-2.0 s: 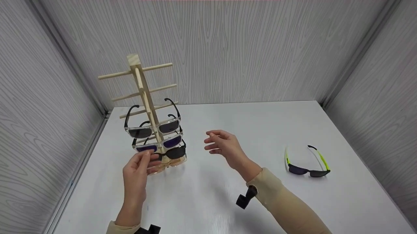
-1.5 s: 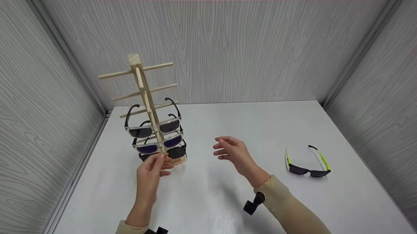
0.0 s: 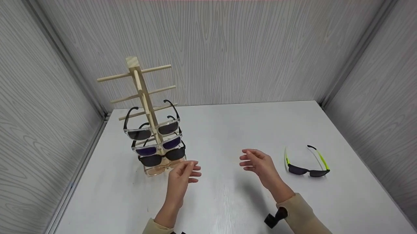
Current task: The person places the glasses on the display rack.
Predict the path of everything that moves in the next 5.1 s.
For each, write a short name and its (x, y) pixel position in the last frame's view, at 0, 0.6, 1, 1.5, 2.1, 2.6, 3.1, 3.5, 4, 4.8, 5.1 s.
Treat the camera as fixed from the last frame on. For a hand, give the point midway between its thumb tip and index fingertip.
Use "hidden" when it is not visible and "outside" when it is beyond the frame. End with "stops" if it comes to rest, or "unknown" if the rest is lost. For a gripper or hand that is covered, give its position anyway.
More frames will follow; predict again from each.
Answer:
left hand: (192, 159) (205, 162) (209, 162) (218, 159) (234, 160) (250, 165) (260, 163) (269, 162) (274, 163) (276, 167) (279, 165)
right hand: (241, 149) (253, 152) (264, 151) (279, 152) (300, 151) (320, 155) (336, 158) (341, 160) (343, 162) (340, 165) (338, 164)

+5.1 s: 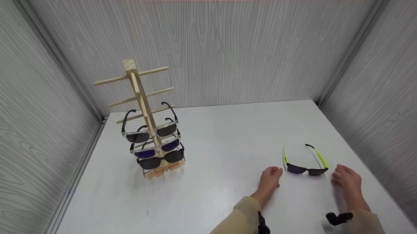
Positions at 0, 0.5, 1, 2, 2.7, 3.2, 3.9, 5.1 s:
black sunglasses with neon green arms: (307, 170) (307, 170) (306, 169) (307, 168) (303, 168) (302, 169) (296, 170) (280, 167)
left hand: (278, 165) (281, 162) (284, 162) (287, 164) (283, 162) (281, 162) (275, 162) (261, 163)
right hand: (336, 162) (330, 161) (326, 162) (321, 164) (319, 166) (316, 166) (310, 167) (295, 166)

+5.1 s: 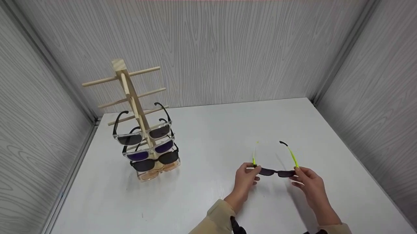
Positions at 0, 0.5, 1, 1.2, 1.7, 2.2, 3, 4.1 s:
black sunglasses with neon green arms: (276, 172) (268, 173) (260, 174) (256, 174) (249, 175) (243, 175) (234, 166) (220, 150)
left hand: (256, 163) (248, 165) (238, 166) (235, 167) (227, 167) (221, 168) (208, 160) (192, 148)
right hand: (291, 165) (282, 166) (274, 166) (271, 166) (263, 165) (257, 164) (249, 155) (236, 136)

